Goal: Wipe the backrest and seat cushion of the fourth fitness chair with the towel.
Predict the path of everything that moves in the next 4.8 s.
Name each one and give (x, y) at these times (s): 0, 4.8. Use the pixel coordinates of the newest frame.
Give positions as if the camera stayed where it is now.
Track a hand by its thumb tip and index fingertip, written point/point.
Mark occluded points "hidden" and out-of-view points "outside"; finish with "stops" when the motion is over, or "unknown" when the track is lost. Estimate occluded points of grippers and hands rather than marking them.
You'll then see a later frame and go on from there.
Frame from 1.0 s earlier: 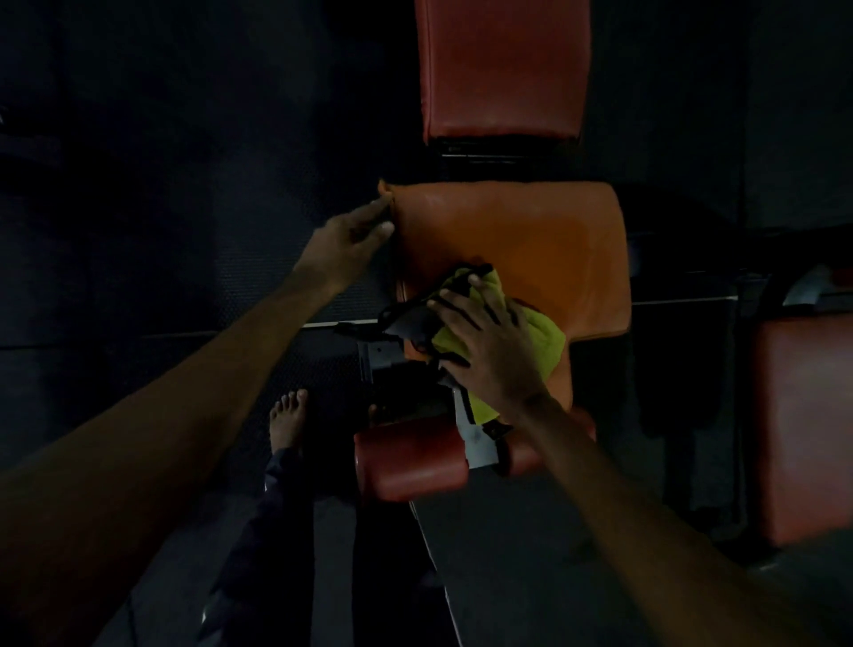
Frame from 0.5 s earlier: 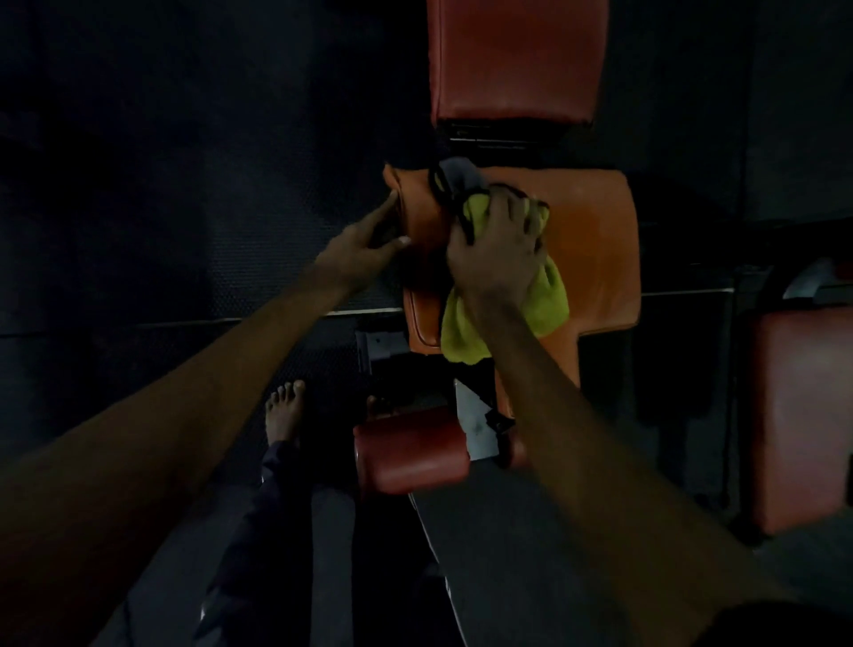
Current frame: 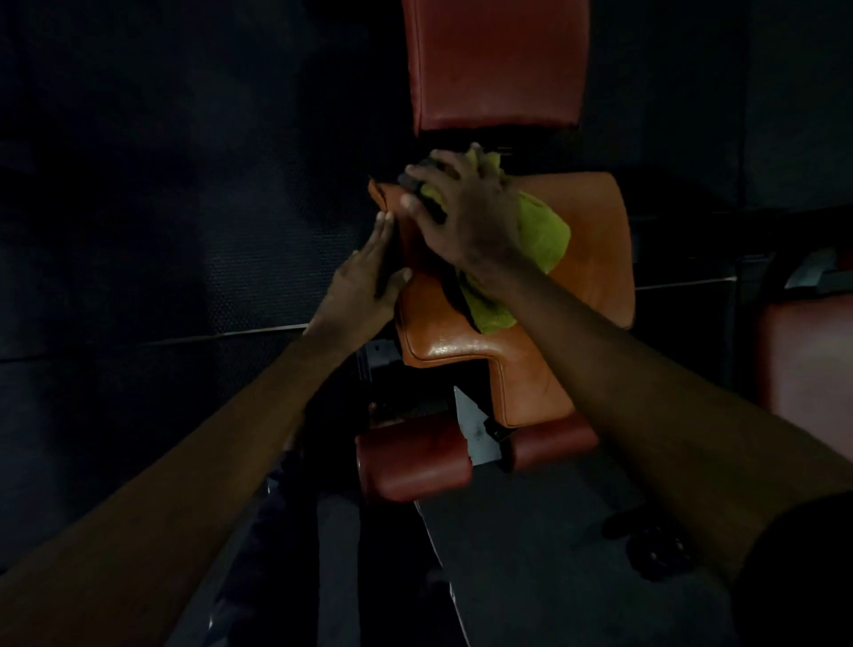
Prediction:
left hand: (411, 271)/(388, 213) (506, 212)/(520, 179)

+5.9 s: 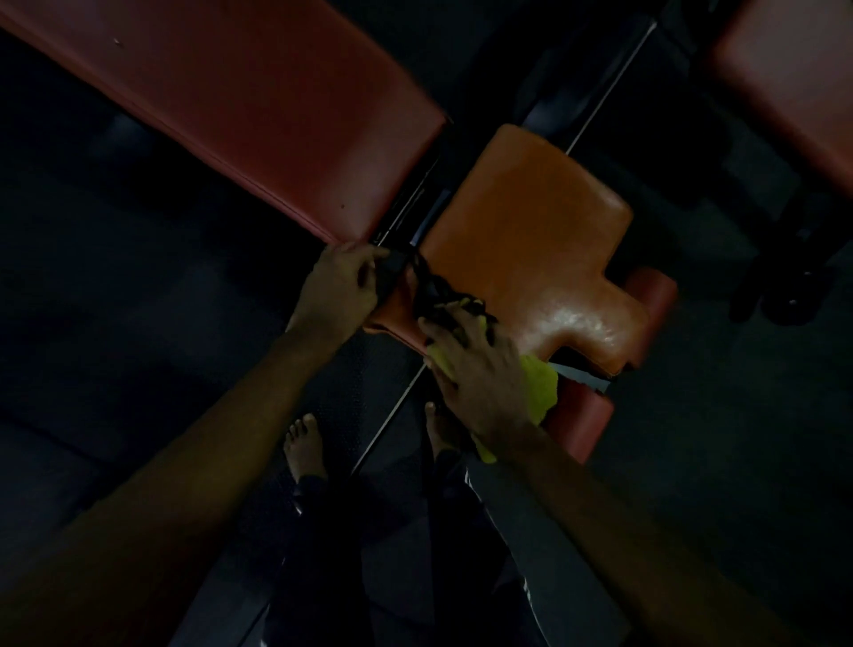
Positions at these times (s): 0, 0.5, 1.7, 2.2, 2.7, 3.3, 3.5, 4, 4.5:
yellow and grey towel: (482, 363) (454, 328) (349, 125) (360, 115) (380, 121) (363, 94) (364, 94) (316, 59) (313, 50)
left hand: (362, 266)/(378, 244) (283, 216)/(275, 169) (234, 134)/(181, 80) (232, 131)/(166, 19) (238, 134)/(169, 17) (191, 55)/outside outside outside outside
right hand: (436, 355)/(433, 318) (411, 268)/(414, 239) (310, 82)/(351, 47) (314, 65)/(363, 34) (349, 75)/(393, 51) (333, 25)/(379, 28) (335, 31)/(385, 36) (285, 7)/outside outside

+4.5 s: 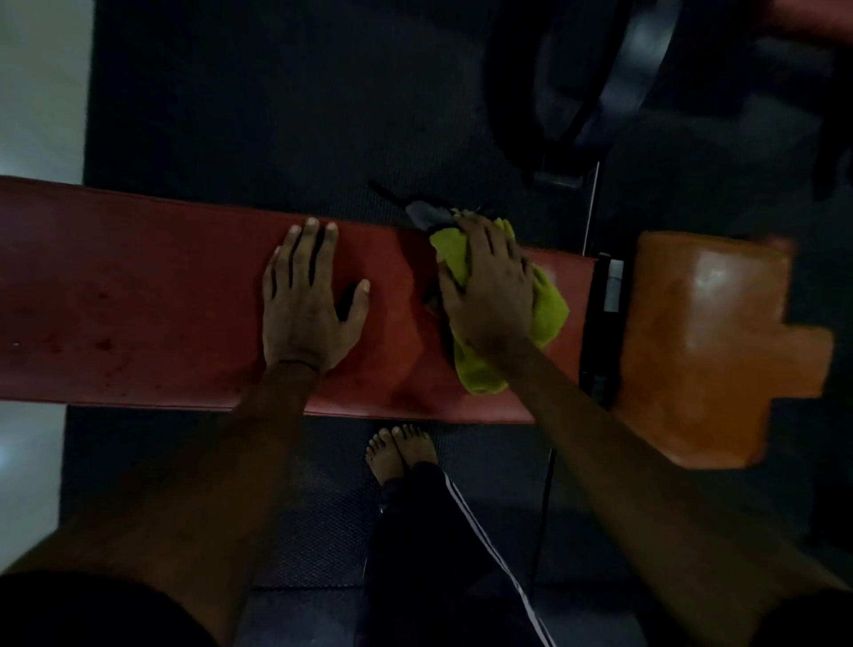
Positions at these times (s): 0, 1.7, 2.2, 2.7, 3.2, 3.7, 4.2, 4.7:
yellow and grey towel: (490, 296) (541, 384) (505, 401) (468, 419) (493, 365) (467, 332) (441, 290) (432, 293)
left hand: (358, 280)/(320, 227) (378, 297)/(375, 256) unknown
right hand: (442, 264)/(464, 223) (554, 349)/(582, 344) unknown

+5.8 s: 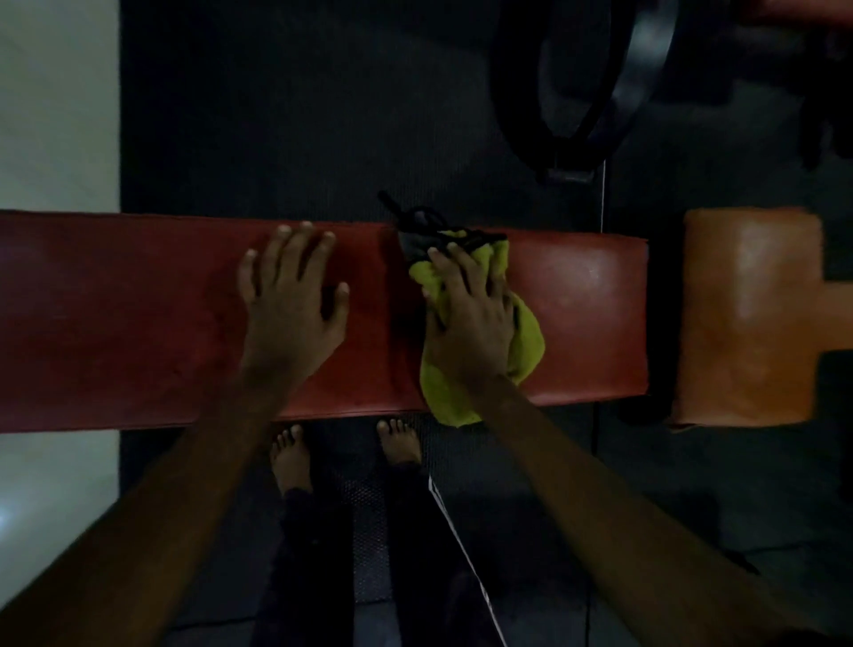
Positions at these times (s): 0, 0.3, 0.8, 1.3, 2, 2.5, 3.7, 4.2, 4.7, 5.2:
yellow and grey towel: (469, 323) (469, 293) (511, 310) (417, 270) (511, 356) (443, 383) (408, 414) (430, 399) (379, 304) (374, 277)
left hand: (341, 286)/(325, 237) (285, 284)/(273, 229) (285, 285)/(270, 231) (282, 284)/(267, 230) (283, 286)/(272, 233) (282, 284)/(271, 234) (349, 337)/(371, 293) (226, 310)/(235, 249) (232, 305)/(230, 242) (229, 281)/(218, 222)
right hand: (428, 297)/(439, 255) (435, 241)/(464, 214) (495, 260)/(525, 234) (378, 231)/(393, 207) (497, 328)/(526, 301) (429, 365)/(466, 338) (429, 392)/(460, 406) (405, 381)/(445, 348) (334, 266)/(353, 225) (310, 198)/(350, 212)

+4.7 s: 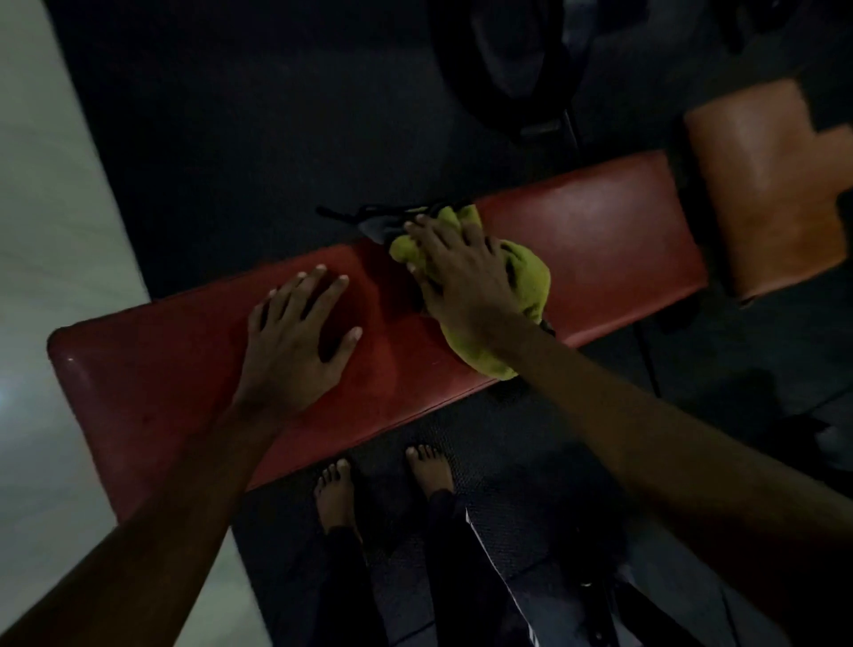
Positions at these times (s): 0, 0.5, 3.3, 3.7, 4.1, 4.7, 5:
yellow and grey towel: (473, 283) (462, 260) (484, 229) (437, 279) (372, 297) (436, 274) (406, 347)
left hand: (351, 327)/(328, 273) (341, 308)/(310, 260) (255, 345)/(233, 291) (255, 341)/(231, 289) (254, 340)/(228, 287) (244, 339)/(226, 294) (251, 341)/(230, 294)
right hand: (424, 263)/(425, 222) (386, 210)/(415, 213) (449, 296)/(477, 220) (400, 298)/(463, 226) (340, 300)/(372, 243) (397, 260)/(425, 215) (372, 351)/(401, 298)

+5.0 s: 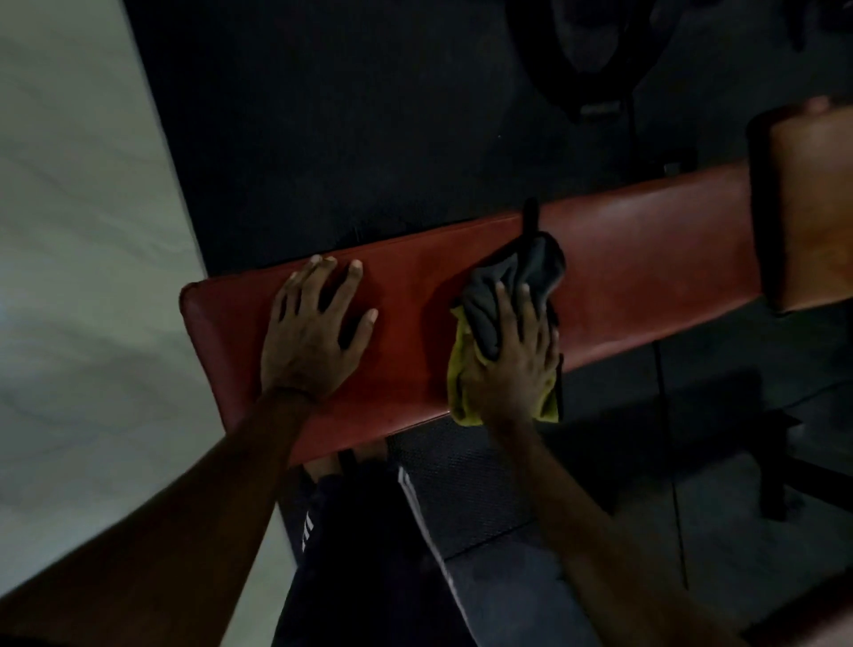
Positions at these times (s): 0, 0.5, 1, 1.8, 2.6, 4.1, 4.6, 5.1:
yellow and grey towel: (507, 331) (541, 350) (559, 360) (437, 410) (352, 445) (426, 398) (469, 344) (469, 276)
left hand: (366, 311)/(346, 263) (367, 310)/(345, 261) (370, 309)/(360, 261) (385, 347)/(401, 309) (391, 348)/(406, 309) (327, 315)/(351, 254) (328, 317)/(345, 258) (319, 301)/(332, 242)
right hand: (472, 331)/(505, 284) (514, 343)/(562, 310) (547, 347)/(601, 349) (450, 402)/(496, 406) (367, 436)/(411, 432) (415, 350)/(467, 352) (435, 294)/(484, 289) (424, 220)/(459, 211)

